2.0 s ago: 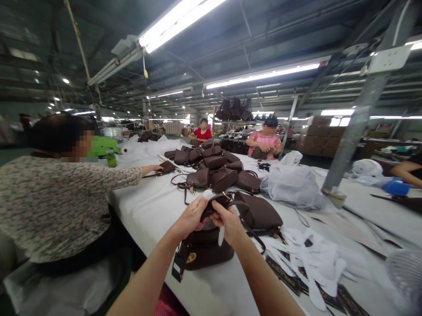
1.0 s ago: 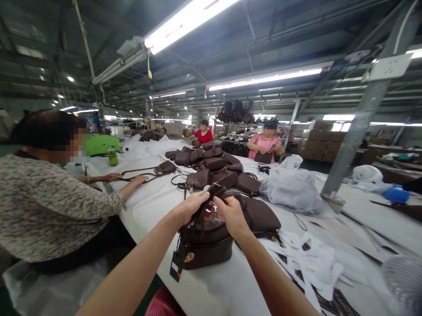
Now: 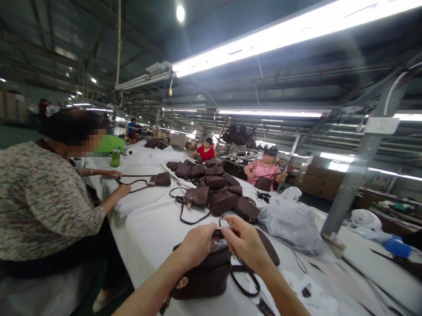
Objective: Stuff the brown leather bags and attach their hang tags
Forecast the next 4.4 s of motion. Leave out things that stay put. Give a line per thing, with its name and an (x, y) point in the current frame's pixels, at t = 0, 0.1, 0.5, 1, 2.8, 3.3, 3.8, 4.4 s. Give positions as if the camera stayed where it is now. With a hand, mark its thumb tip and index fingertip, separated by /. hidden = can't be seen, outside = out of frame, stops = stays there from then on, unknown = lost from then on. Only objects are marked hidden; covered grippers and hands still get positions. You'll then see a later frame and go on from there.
brown leather bag: (203, 272) (203, 273) (201, 271) (202, 269) (200, 264) (204, 262) (202, 266) (205, 260)
white wrapping strip: (221, 230) (223, 230) (217, 231) (217, 229) (213, 217) (213, 208) (213, 210) (225, 215)
left hand: (213, 238)/(217, 239) (214, 241)/(218, 240) (221, 228)/(219, 246) (217, 229)/(219, 242) (222, 245)/(213, 245) (224, 228)/(217, 229) (210, 233)/(217, 227) (243, 311)/(249, 310)
right hand: (221, 229)/(223, 231) (221, 234)/(226, 237) (216, 225)/(217, 230) (217, 227)/(221, 235) (215, 202)/(213, 207) (217, 196)/(216, 199) (210, 231)/(207, 203) (216, 225)/(219, 232)

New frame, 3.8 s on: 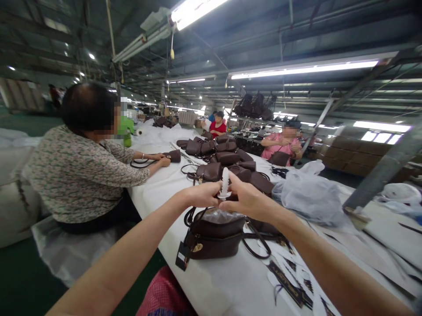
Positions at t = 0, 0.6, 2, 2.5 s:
brown leather bag: (214, 235) (217, 230) (220, 229) (222, 227)
white wrapping strip: (225, 184) (239, 189) hidden hidden
left hand: (223, 206)/(230, 200) (256, 275)/(262, 274) (220, 235)/(220, 236) (217, 238)/(218, 231)
right hand: (223, 205)/(219, 177) (229, 198)/(232, 205) (227, 230)/(224, 233) (227, 228)/(222, 230)

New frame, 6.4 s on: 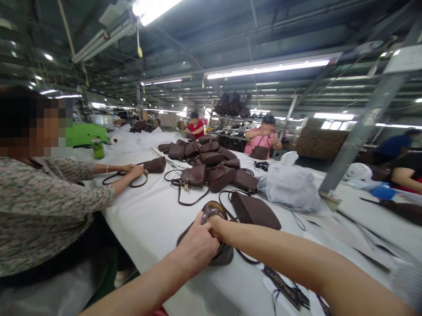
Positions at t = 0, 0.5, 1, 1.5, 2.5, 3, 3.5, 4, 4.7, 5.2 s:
brown leather bag: (210, 239) (213, 237) (218, 238) (217, 241) (215, 243) (212, 240) (215, 252) (215, 256) (206, 257) (236, 275)
left hand: (216, 242)/(215, 252) (205, 239)/(205, 237) (219, 224)/(223, 213) (215, 217)/(217, 214) (201, 213)/(199, 215) (187, 205)/(193, 200) (228, 254)/(234, 253) (227, 257)/(238, 253) (222, 242)/(227, 246) (230, 234)/(235, 243)

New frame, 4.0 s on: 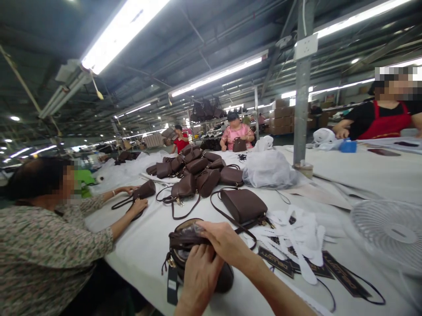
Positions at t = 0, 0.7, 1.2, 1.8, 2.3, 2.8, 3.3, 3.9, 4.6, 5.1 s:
brown leather bag: (200, 257) (196, 261) (219, 267) (217, 269) (212, 270) (224, 269) (237, 283) (234, 259) (232, 261) (240, 258)
left hand: (214, 254)/(223, 247) (206, 242)/(213, 244) (205, 232)/(212, 239) (213, 243)/(220, 248) (225, 248)/(230, 245) (222, 243)/(227, 245) (208, 250)/(208, 259) (200, 254)/(205, 244) (220, 271)/(226, 244) (241, 277)/(242, 261)
right hand: (204, 232)/(195, 231) (214, 250)/(214, 245) (229, 250)/(231, 247) (230, 256)/(227, 250) (233, 253)/(230, 252) (239, 254)/(240, 254) (260, 253)/(265, 256) (252, 236)/(242, 220) (233, 242)/(231, 247) (241, 268)/(239, 269)

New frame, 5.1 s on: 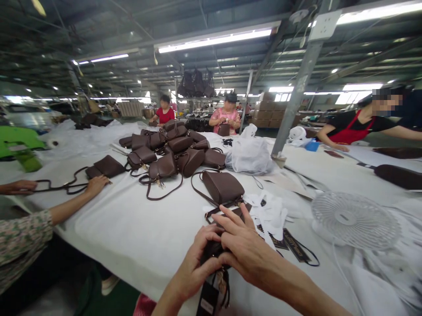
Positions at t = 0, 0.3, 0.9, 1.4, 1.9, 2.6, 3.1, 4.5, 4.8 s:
brown leather bag: (221, 241) (224, 236) (223, 227) (223, 227) (221, 226) (220, 224) (217, 224) (228, 220) (389, 137)
left hand: (221, 261)/(223, 244) (223, 253)/(222, 246) (216, 234)/(216, 226) (216, 239)/(218, 228) (217, 236)/(221, 222) (207, 223)/(216, 221) (215, 242)/(214, 223) (174, 245)/(167, 214) (168, 240)/(168, 230)
right hand: (221, 251)/(219, 252) (222, 243)/(221, 252) (242, 227)/(239, 234) (232, 230)/(228, 231) (229, 225)/(224, 231) (222, 224)/(217, 229) (215, 221)/(221, 232) (234, 210)/(239, 207) outside

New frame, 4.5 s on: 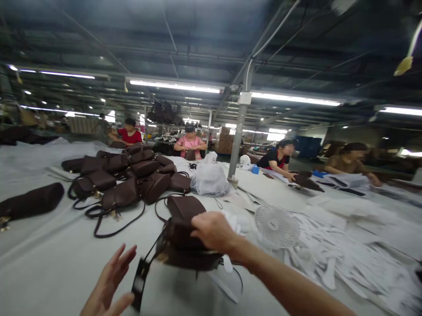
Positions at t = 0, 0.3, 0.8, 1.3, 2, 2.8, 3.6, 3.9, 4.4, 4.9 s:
brown leather bag: (190, 244) (279, 167) (315, 201) stops
brown leather bag: (185, 208) (185, 208) (184, 212) (171, 222) (148, 243) stops
black hang tag: hidden hidden hidden hidden hidden (202, 252) (194, 243) (194, 237) (176, 255) (172, 279)
white wrapping strip: hidden hidden hidden hidden hidden hidden hidden outside (181, 295) hidden
left hand: (129, 284)/(124, 249) (122, 285)/(122, 273) unknown
right hand: (195, 231)/(199, 227) (292, 158)/(295, 155) (200, 206)/(205, 201) (182, 199)/(186, 189) (155, 251)/(154, 254) (204, 260)/(200, 259) (202, 237)/(201, 226) (200, 235)/(200, 228) (187, 297)/(181, 289) (182, 291)/(178, 246)

